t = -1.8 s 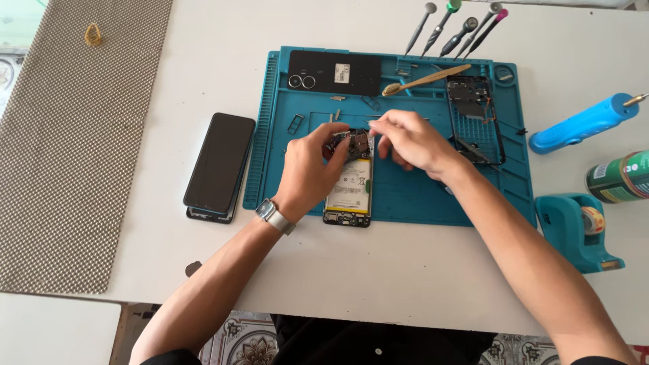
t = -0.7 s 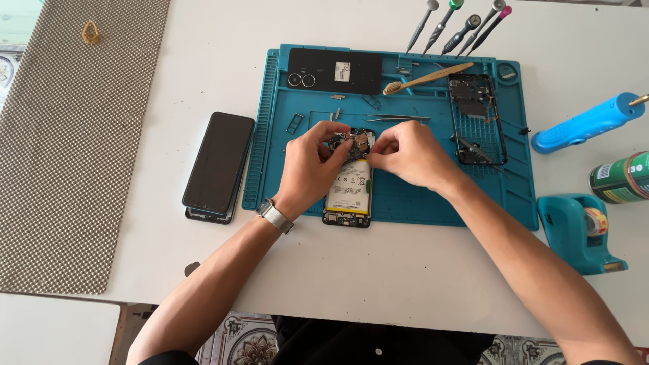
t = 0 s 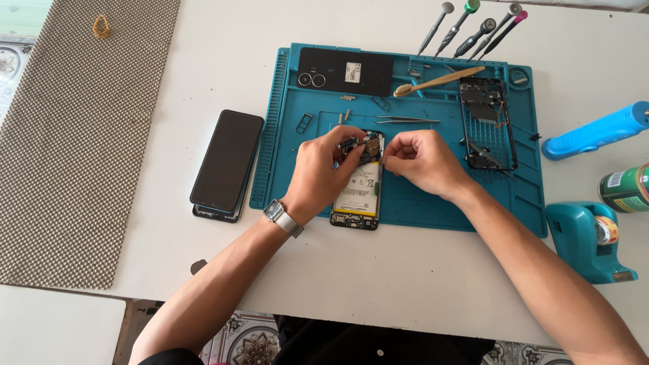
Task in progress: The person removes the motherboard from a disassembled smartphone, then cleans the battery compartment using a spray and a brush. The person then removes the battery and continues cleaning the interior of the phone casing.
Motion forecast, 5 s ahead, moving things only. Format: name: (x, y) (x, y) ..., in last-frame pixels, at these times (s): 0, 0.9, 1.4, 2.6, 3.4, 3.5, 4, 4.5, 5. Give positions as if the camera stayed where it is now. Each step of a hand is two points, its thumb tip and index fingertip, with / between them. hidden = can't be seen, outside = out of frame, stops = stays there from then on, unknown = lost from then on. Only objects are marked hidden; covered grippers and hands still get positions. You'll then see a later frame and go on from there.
right hand: (386, 163)/(386, 165) (384, 161)/(385, 162) (383, 156)/(383, 153) (389, 148)/(387, 153) (377, 155)/(383, 151) (375, 154)/(383, 149) (381, 149)/(383, 147) (382, 147)/(381, 150) (386, 146)/(378, 137)

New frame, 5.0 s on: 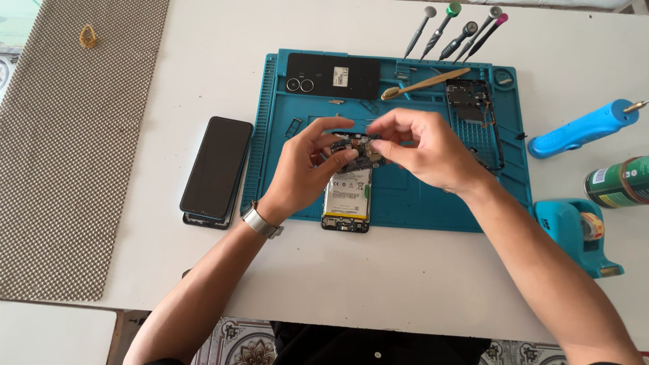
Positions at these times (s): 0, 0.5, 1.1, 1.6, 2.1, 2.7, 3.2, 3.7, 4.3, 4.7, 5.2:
phone motherboard: (358, 153) (366, 135) (353, 130) (311, 106) (413, 123) (424, 128) (429, 132) stops
open phone body with battery: (348, 184) (348, 184) (348, 184) (348, 184) (348, 184) (348, 184) (348, 184) (348, 184) (348, 184) (345, 177) (372, 177)
left hand: (353, 157)/(350, 127) (346, 141)/(343, 131) (328, 139)/(324, 132) (292, 116)/(287, 110) (358, 156)/(347, 141) (354, 162)/(345, 152) (364, 178)/(353, 151) (364, 180)/(353, 158) (340, 148)/(321, 156) (319, 128)/(303, 144) (325, 142)/(315, 131)
right hand: (373, 146)/(366, 137) (383, 131)/(381, 123) (380, 132)/(382, 125) (383, 122)/(386, 92) (405, 146)/(420, 112) (410, 149)/(421, 109) (380, 161)/(361, 144) (379, 163)/(368, 151) (371, 174)/(396, 166) (322, 223)/(366, 144) (388, 229)/(393, 156)

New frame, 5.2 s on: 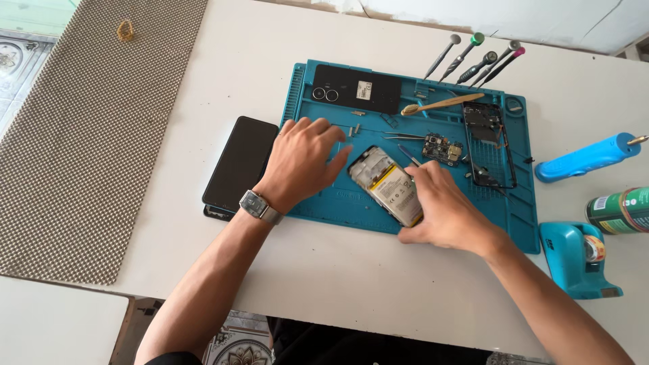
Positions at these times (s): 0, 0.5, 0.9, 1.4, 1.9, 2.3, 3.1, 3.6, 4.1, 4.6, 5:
open phone body with battery: (389, 189) (401, 208) (405, 204) (429, 203) stops
blue pry tool: (411, 157) (411, 157) (435, 179) (413, 177) (399, 180) (432, 186) (477, 180) (475, 183) (472, 185) (466, 185) (475, 179)
left hand: (348, 151)/(338, 140) (363, 226)/(380, 171) (357, 225)/(375, 166) (387, 186)/(387, 156) (384, 178)/(377, 176) (396, 196)/(390, 189) (404, 267)/(401, 215) (404, 267)/(394, 221) (403, 267)/(393, 221) (402, 268)/(393, 218) (401, 265)/(395, 216)
right hand: (399, 240)/(408, 170) (429, 242)/(400, 178) (458, 202)/(463, 196) (456, 198)/(459, 192) (442, 191)/(446, 189) (473, 182)/(475, 186) (462, 174)/(454, 179) (460, 176)/(456, 180) (453, 180)/(454, 181) (450, 181)/(452, 186) (468, 170)/(453, 182)

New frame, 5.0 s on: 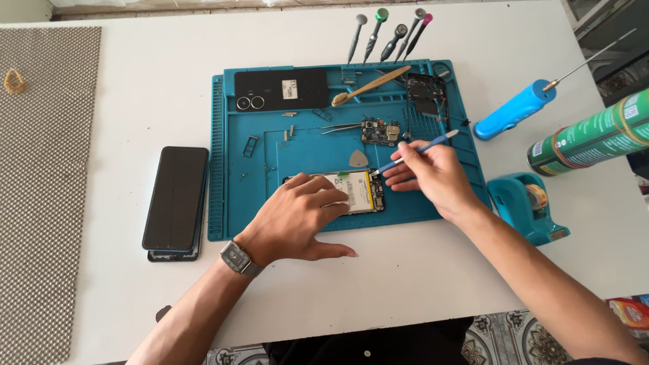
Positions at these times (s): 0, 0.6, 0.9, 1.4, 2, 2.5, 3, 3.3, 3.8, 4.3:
open phone body with battery: (349, 193) (322, 199) (326, 195) stops
blue pry tool: (415, 152) (408, 185) (407, 186) (412, 186) (406, 188) (406, 188) (406, 188) (406, 188) (401, 186) (402, 171)
left hand: (353, 257)/(341, 208) (307, 234)/(299, 172) (307, 230)/(297, 175) (305, 235)/(298, 180) (308, 226)/(299, 159) (253, 158)/(249, 126) (301, 242)/(293, 196) (305, 243)/(298, 206) (311, 244)/(294, 210) (317, 248)/(286, 205)
right hand: (404, 146)/(394, 160) (388, 184)/(374, 175) (387, 182)/(372, 173) (393, 183)/(375, 177) (441, 162)/(429, 155) (455, 144)/(452, 136) (393, 197)/(394, 187) (419, 169)/(430, 175) (412, 206)/(419, 201) (384, 195)/(382, 188)

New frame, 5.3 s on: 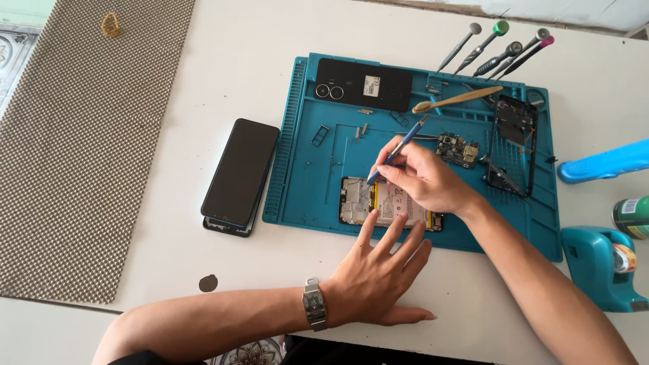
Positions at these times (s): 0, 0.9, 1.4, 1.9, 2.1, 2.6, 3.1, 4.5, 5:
blue pry tool: (399, 148) (395, 150) (400, 150) (397, 149) (397, 150) (389, 167) (387, 170) (389, 161) (393, 158)
right hand: (383, 172)/(382, 168) (381, 172)/(379, 168) (386, 172)/(384, 170) (382, 172)/(380, 169) (384, 174)/(381, 171) (378, 188)/(377, 181) (377, 190)/(377, 181) (377, 183)/(376, 180) (380, 181)/(378, 177)

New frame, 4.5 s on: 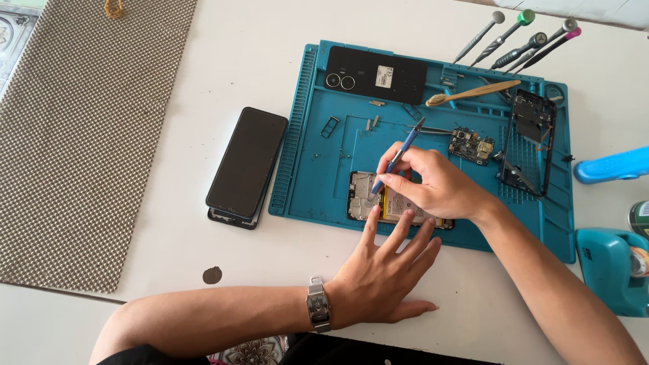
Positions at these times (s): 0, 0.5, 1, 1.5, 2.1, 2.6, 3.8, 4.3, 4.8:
blue pry tool: (398, 157) (403, 153) (401, 155) (403, 152) (411, 150) (405, 155) (410, 144) (402, 151) (400, 154)
right hand: (385, 179)/(383, 176) (388, 177)/(385, 173) (388, 180)/(386, 177) (388, 178)/(386, 174) (394, 170)/(392, 162) (390, 175)/(390, 166) (392, 168)/(391, 163) (390, 176)/(388, 174) (388, 178)/(387, 175)

